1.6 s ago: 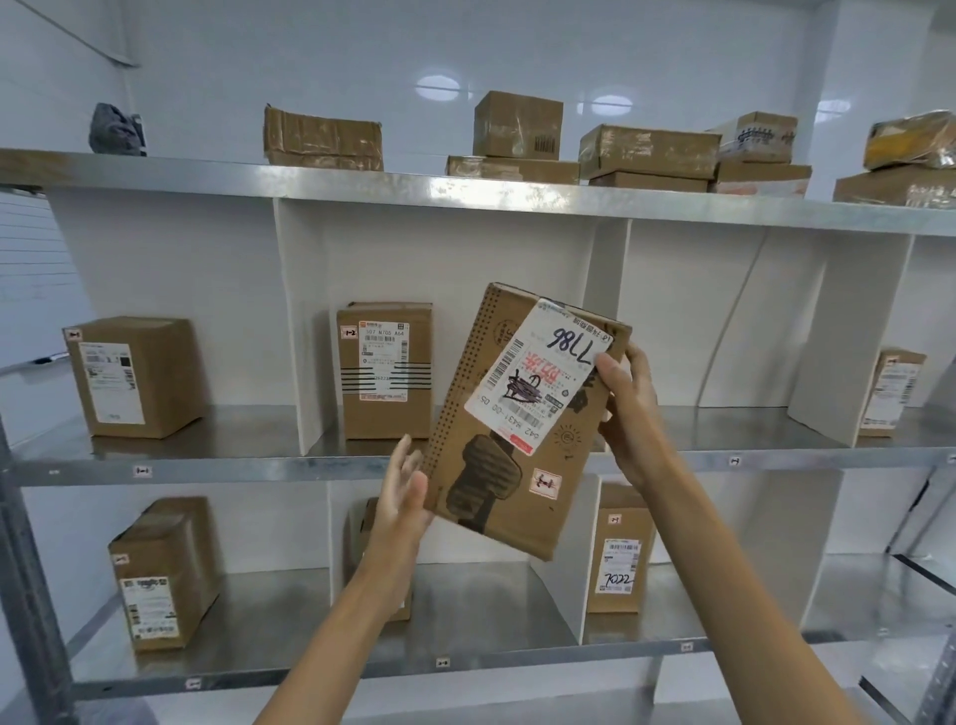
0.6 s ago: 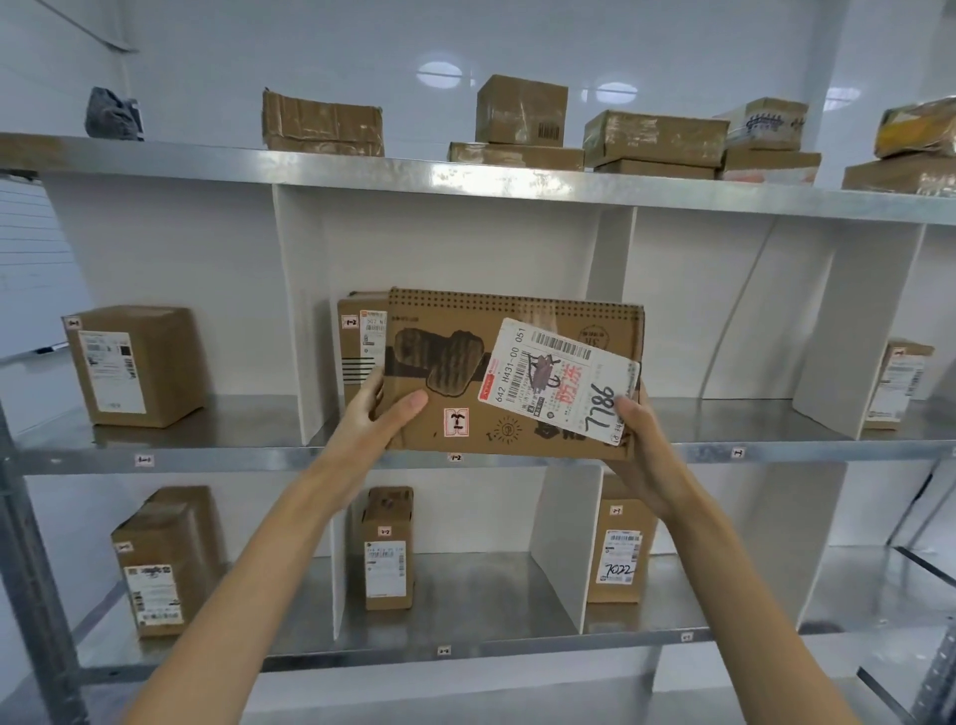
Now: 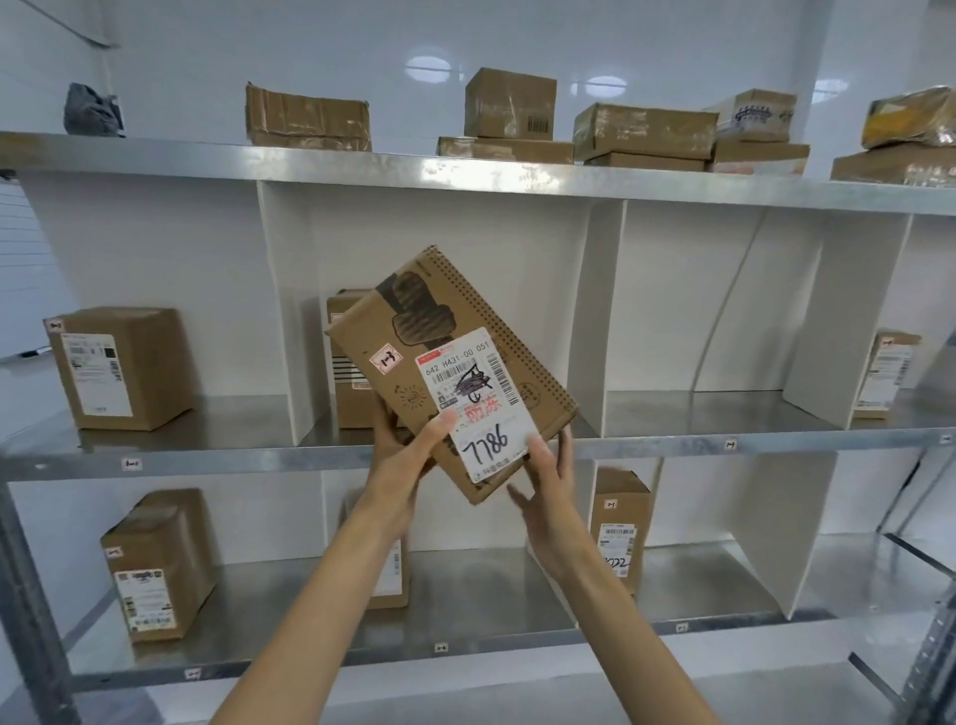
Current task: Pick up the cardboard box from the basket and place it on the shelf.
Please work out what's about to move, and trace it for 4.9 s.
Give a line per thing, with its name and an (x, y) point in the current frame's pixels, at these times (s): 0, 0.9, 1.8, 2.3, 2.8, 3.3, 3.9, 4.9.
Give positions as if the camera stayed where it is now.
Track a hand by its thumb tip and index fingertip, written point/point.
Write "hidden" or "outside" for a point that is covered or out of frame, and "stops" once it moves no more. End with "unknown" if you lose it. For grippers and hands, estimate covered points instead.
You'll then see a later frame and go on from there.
cardboard box with black print and label marked 7786: (451, 374) (511, 405) (783, 401) (754, 358) (679, 356) (659, 352) (662, 352) (748, 351)
left hand: (458, 419)/(420, 378) (487, 432)/(467, 388) (749, 417)/(720, 373) (724, 375)/(702, 341) (650, 365)/(639, 347) (627, 367)/(616, 352) (634, 367)/(615, 360) (626, 417)/(599, 398)
right hand: (518, 440)/(542, 406) (549, 474)/(571, 428) (832, 425)/(819, 405) (780, 378)/(774, 360) (699, 370)/(698, 358) (677, 369)/(681, 355) (679, 375)/(684, 359) (665, 416)/(645, 383)

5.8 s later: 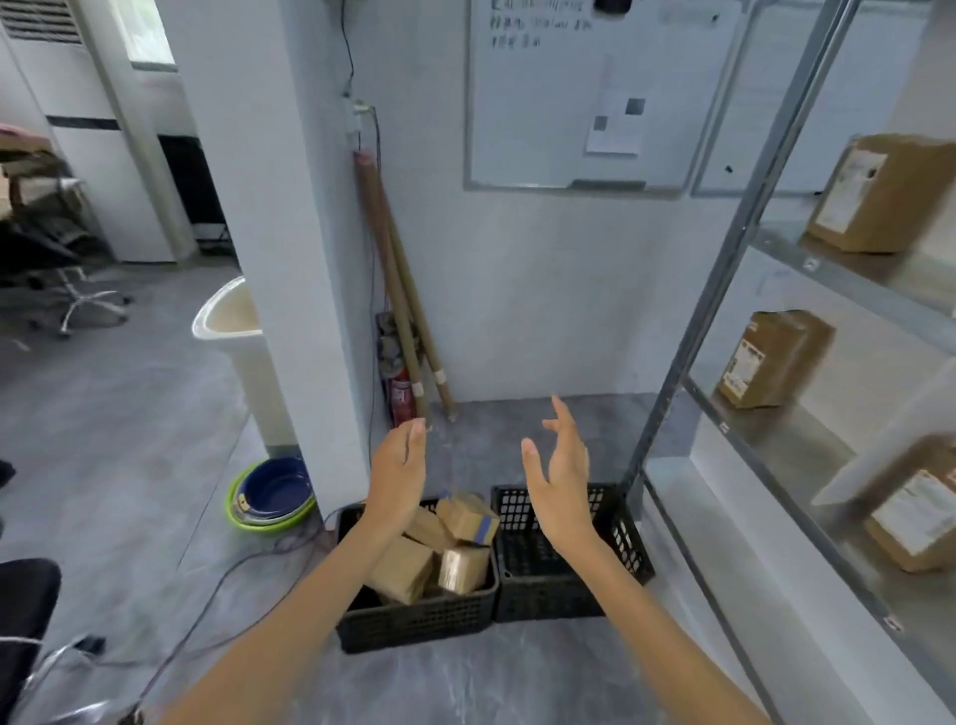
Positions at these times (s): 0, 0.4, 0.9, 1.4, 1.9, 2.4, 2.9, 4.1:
cardboard box with blue tape: (469, 519) (469, 519) (469, 519) (466, 513) (464, 506) (474, 374) (548, 227) (731, 245)
left hand: (421, 424)/(442, 423) (446, 390)/(456, 400) (454, 428)/(455, 425) (460, 496)/(449, 488) (463, 492)/(452, 490) (474, 364)/(457, 361) (537, 238)/(520, 219) (678, 228)/(695, 211)
right hand: (528, 436)/(555, 397) (521, 406)/(531, 385) (516, 440)/(515, 437) (496, 499)/(499, 503) (486, 496)/(489, 500) (500, 369)/(505, 372) (540, 219)/(576, 223) (722, 241)/(759, 247)

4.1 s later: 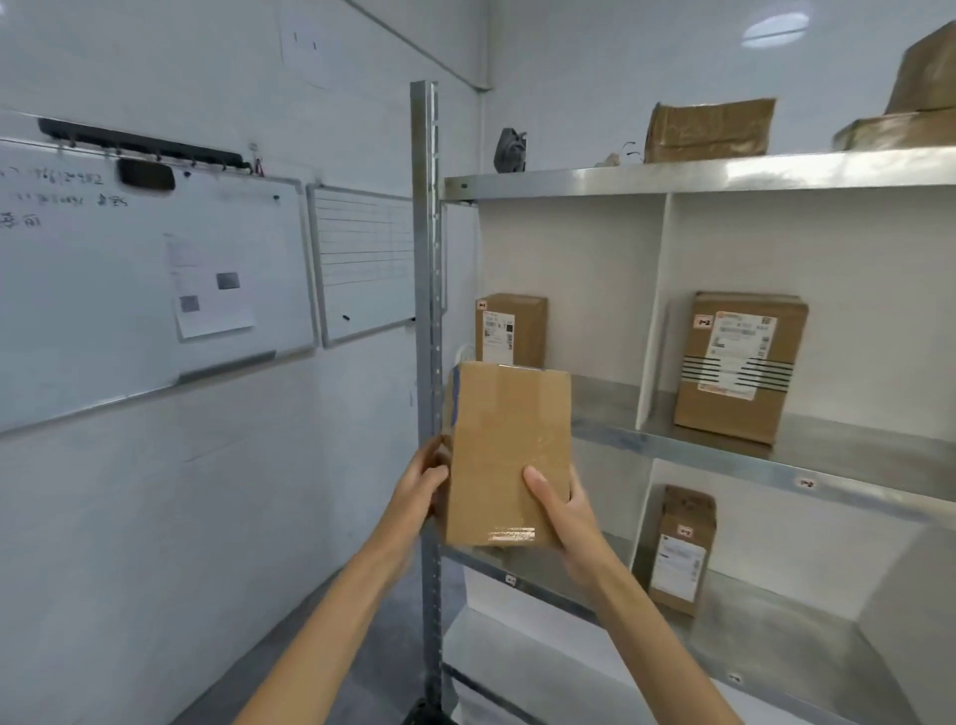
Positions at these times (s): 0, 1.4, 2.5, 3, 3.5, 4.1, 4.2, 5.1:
cardboard box with blue tape: (508, 454) outside (909, 422) (935, 427) outside outside outside outside
left hand: (455, 464)/(457, 435) outside/(934, 428) (868, 440)/(818, 386) (903, 424)/(810, 360) (909, 513)/(851, 458) outside/(935, 490) outside/(914, 454) outside
right hand: (520, 468)/(537, 449) outside outside outside outside outside outside unknown

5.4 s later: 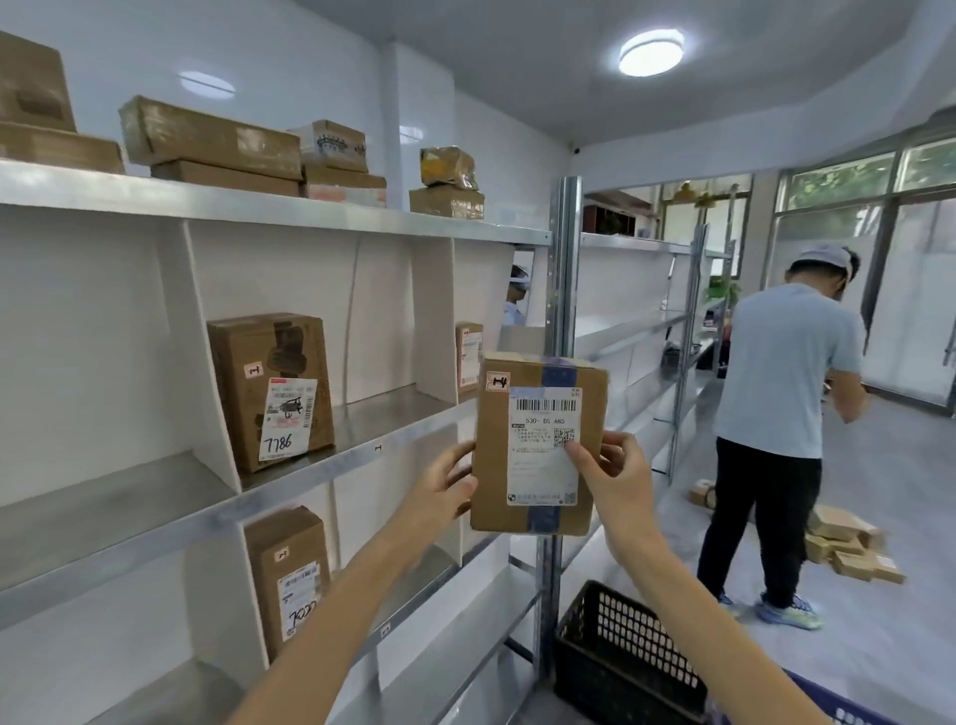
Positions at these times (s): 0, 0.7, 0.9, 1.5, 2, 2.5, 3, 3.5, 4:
cardboard box with blue tape: (538, 444) (626, 387) (608, 373) (551, 331) (516, 331) (508, 337) (514, 336) (514, 336) hidden
left hand: (479, 468)/(485, 438) (614, 397)/(591, 374) (598, 382)/(576, 362) (542, 340)/(526, 325) (512, 341)/(498, 330) (504, 351)/(494, 340) (519, 339)/(502, 332) (534, 343)/(520, 335) (683, 599)/(651, 596)
right hand: (567, 440)/(589, 434) (649, 381)/(658, 379) (629, 365)/(636, 365) (567, 326)/(571, 326) (527, 329)/(527, 328) (519, 339)/(517, 335) (536, 324)/(540, 309) (545, 332)/(532, 317) (598, 515)/(599, 550)

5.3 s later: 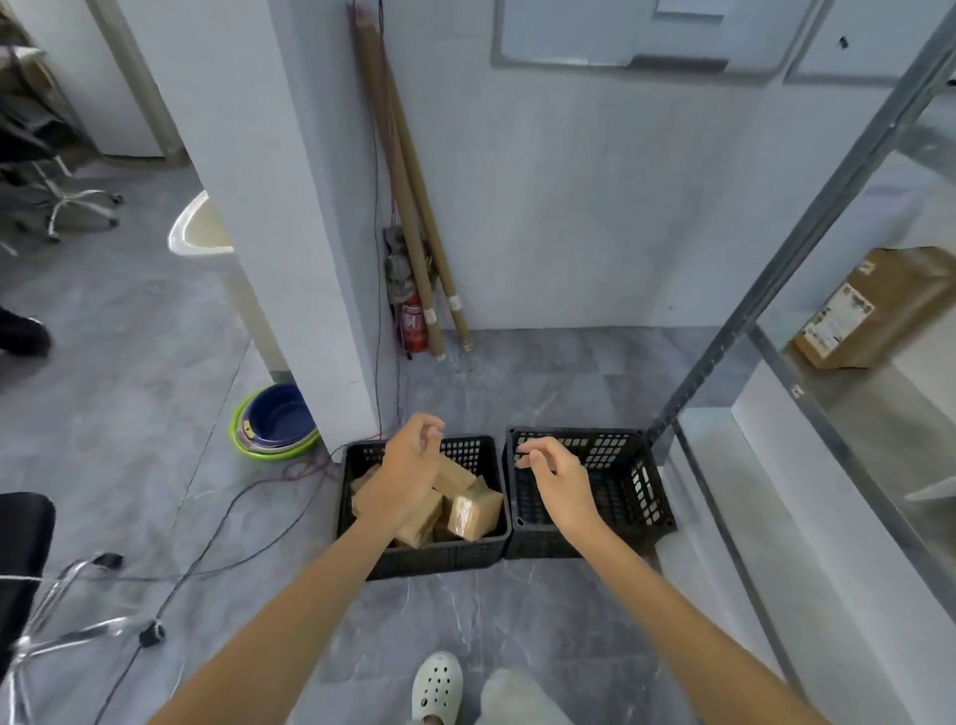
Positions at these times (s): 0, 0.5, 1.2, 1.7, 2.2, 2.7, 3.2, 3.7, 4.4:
small cardboard box with clear tape and white label: (475, 511) (475, 511) (481, 497) (544, 297) (780, 58) outside outside outside outside
left hand: (434, 426)/(444, 428) (445, 458)/(445, 460) (470, 499)/(468, 493) (509, 324)/(524, 310) (730, 66)/(715, 83) outside outside outside outside
right hand: (533, 452)/(519, 452) (505, 469)/(501, 462) (480, 507)/(492, 497) (518, 293)/(563, 304) (837, 45)/(790, 95) outside outside unknown

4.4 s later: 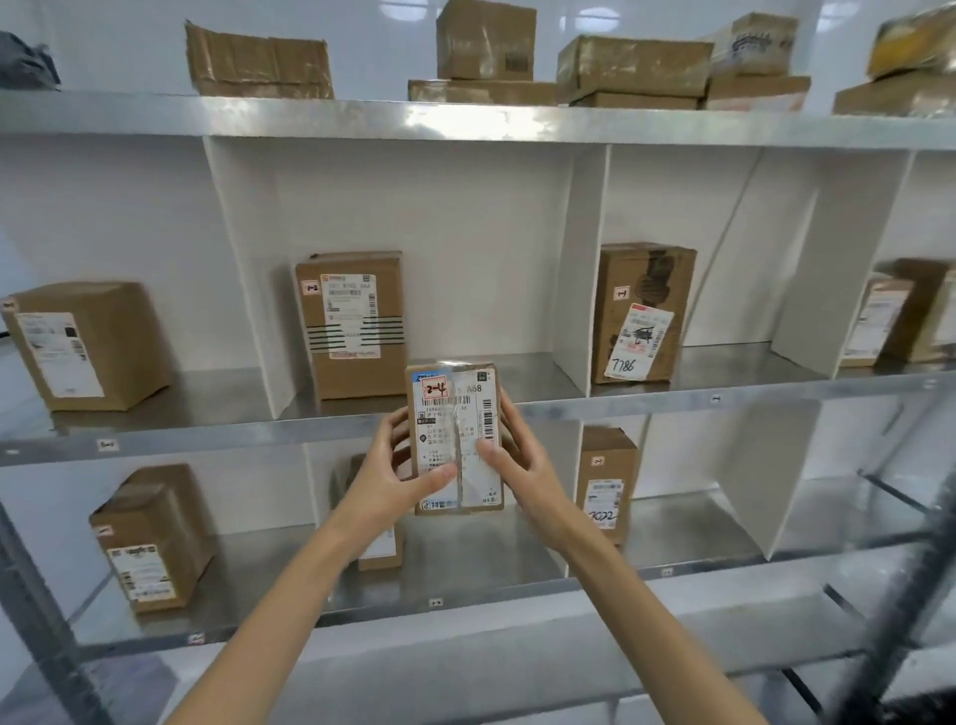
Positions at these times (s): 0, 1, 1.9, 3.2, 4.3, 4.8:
small cardboard box with clear tape and white label: (456, 438) (938, 556) outside (820, 477) (820, 485) (820, 485)
left hand: (459, 468)/(422, 408) (931, 575)/(892, 518) (939, 483)/(932, 460) (802, 492)/(805, 484) (891, 432)/(888, 434) (828, 563)/(812, 548)
right hand: (473, 444)/(492, 389) outside outside (818, 471)/(812, 470) (884, 435)/(867, 427) (844, 528)/(822, 518)

